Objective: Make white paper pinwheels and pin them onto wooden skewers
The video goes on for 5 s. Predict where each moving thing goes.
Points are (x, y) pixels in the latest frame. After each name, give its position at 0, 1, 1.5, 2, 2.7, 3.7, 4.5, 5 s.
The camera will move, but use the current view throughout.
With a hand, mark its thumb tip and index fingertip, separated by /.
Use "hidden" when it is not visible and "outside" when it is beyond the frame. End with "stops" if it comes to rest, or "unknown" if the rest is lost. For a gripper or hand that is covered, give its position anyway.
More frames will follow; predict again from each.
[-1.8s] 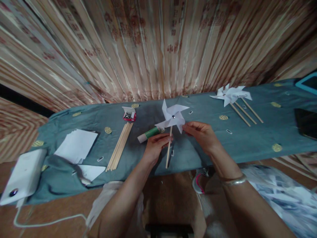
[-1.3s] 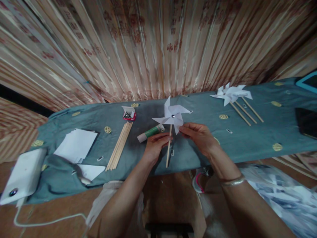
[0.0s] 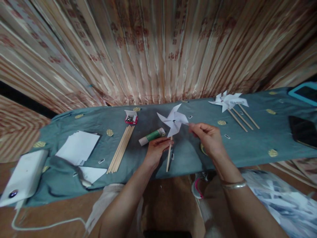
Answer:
white paper pinwheel on a wooden skewer: (173, 125) (179, 129) (180, 131) (179, 130) (178, 128) (178, 128) (178, 128) (181, 130)
left hand: (175, 140)/(172, 139) (180, 144)/(178, 143) (181, 146)/(179, 145) (180, 145)/(178, 144) (179, 144)/(176, 142) (181, 144)/(178, 142) (180, 144)/(177, 141) (182, 147)/(179, 144)
right hand: (189, 124)/(190, 133) (189, 125)/(190, 129) (192, 127)/(195, 129) (190, 128)/(193, 131) (187, 131)/(191, 137) (180, 134)/(185, 140) (178, 136)/(183, 144) (196, 128)/(196, 129)

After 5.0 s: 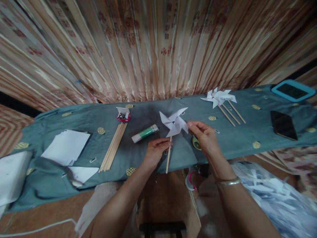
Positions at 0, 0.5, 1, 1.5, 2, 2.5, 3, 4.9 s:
white paper pinwheel on a wooden skewer: (173, 126) (175, 127) (175, 128) (174, 128) (171, 124) (160, 117) (175, 110) hidden
left hand: (174, 142)/(172, 140) (175, 143)/(173, 141) (175, 143)/(173, 141) (175, 143)/(173, 141) (174, 140)/(171, 138) (167, 133)/(164, 131) (170, 137)/(167, 132) (175, 142)/(173, 139)
right hand: (187, 123)/(187, 125) (183, 126)/(183, 131) (181, 127)/(182, 133) (180, 128)/(182, 134) (178, 130)/(179, 137) (162, 152)/(166, 154) (179, 142)/(182, 147) unknown

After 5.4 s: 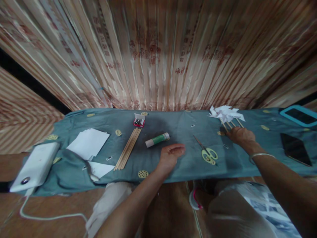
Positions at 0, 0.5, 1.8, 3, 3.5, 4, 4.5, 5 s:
square sheet of white paper: (89, 143) (89, 143) (89, 143) (93, 140) (89, 141) (107, 134) (161, 142) (177, 156)
left hand: (188, 150)/(186, 147) (183, 154)/(182, 150) (151, 204)/(152, 194) (103, 147)/(98, 138) (91, 144)/(94, 142) (100, 136)/(102, 136) (149, 138)/(146, 138) (168, 149)/(167, 151)
right hand: (225, 130)/(230, 129) (194, 140)/(195, 140) (173, 150)/(173, 148) (173, 149)/(173, 149) (173, 149)/(174, 149) (173, 150)/(173, 150) (178, 146)/(175, 143) (190, 164)/(183, 160)

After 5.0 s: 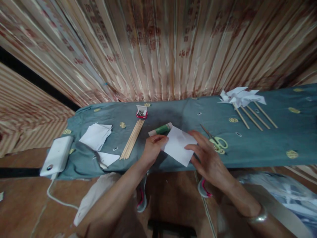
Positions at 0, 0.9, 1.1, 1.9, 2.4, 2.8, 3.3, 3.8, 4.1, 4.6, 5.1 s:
square sheet of white paper: (179, 145) (178, 146) (178, 145) (176, 143) (176, 143) (178, 144) (179, 147) (178, 148) (184, 144) (190, 142) (189, 155)
left hand: (169, 139)/(169, 141) (172, 152)/(174, 152) (170, 150)/(173, 148) (180, 168)/(183, 151) (181, 170)/(182, 151) (178, 170)/(180, 151) (163, 169)/(166, 153) (164, 169)/(166, 153) (174, 157)/(175, 141) (184, 150)/(187, 149) (179, 159)/(183, 160)
right hand: (193, 153)/(186, 149) (185, 149)/(184, 152) (184, 145)/(184, 147) (183, 143)/(184, 145) (183, 143)/(183, 142) (187, 147)/(187, 141) (195, 148)/(190, 142) (184, 148)/(184, 148) (188, 148)/(186, 147) (199, 159)/(191, 145) (198, 160)/(188, 157)

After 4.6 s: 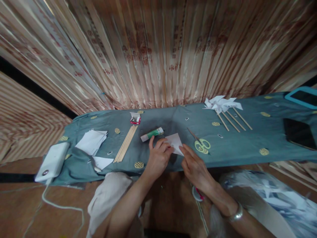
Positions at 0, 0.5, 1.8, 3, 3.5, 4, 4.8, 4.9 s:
square sheet of white paper: (174, 143) (174, 155) (169, 150) stops
left hand: (172, 151)/(175, 150) (168, 160)/(172, 161) (175, 172)/(175, 156) (176, 175)/(174, 156) (163, 177)/(164, 160) (156, 178)/(158, 163) (166, 175)/(168, 160) (162, 175)/(165, 160)
right hand: (185, 159)/(178, 147) (184, 160)/(176, 158) (177, 150)/(177, 153) (176, 152)/(176, 150) (184, 151)/(182, 149) (184, 151)/(182, 150) (179, 152)/(180, 148) (182, 152)/(180, 149)

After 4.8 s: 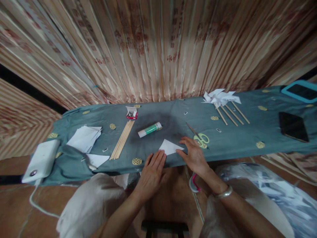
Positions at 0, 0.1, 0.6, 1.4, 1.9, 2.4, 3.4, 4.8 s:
square sheet of white paper: (169, 147) (169, 148) (167, 148) (165, 143) (157, 145) (160, 146) (161, 124) (165, 124)
scissors with light green handles: (198, 137) (198, 137) (198, 137) (198, 137) (198, 137) (198, 137) (198, 137) (185, 138)
left hand: (164, 171)/(167, 155) (160, 171)/(163, 156) (153, 171)/(157, 157) (154, 167)/(151, 151) (150, 149)/(154, 151) (157, 150)/(160, 153) (157, 126)/(157, 130) (161, 125)/(160, 126)
right hand: (178, 147)/(178, 143) (180, 147)/(179, 144) (180, 145)/(176, 144) (178, 147)/(175, 146) (168, 145)/(166, 144) (171, 144)/(169, 143) (193, 110)/(187, 115) (186, 141)/(185, 134)

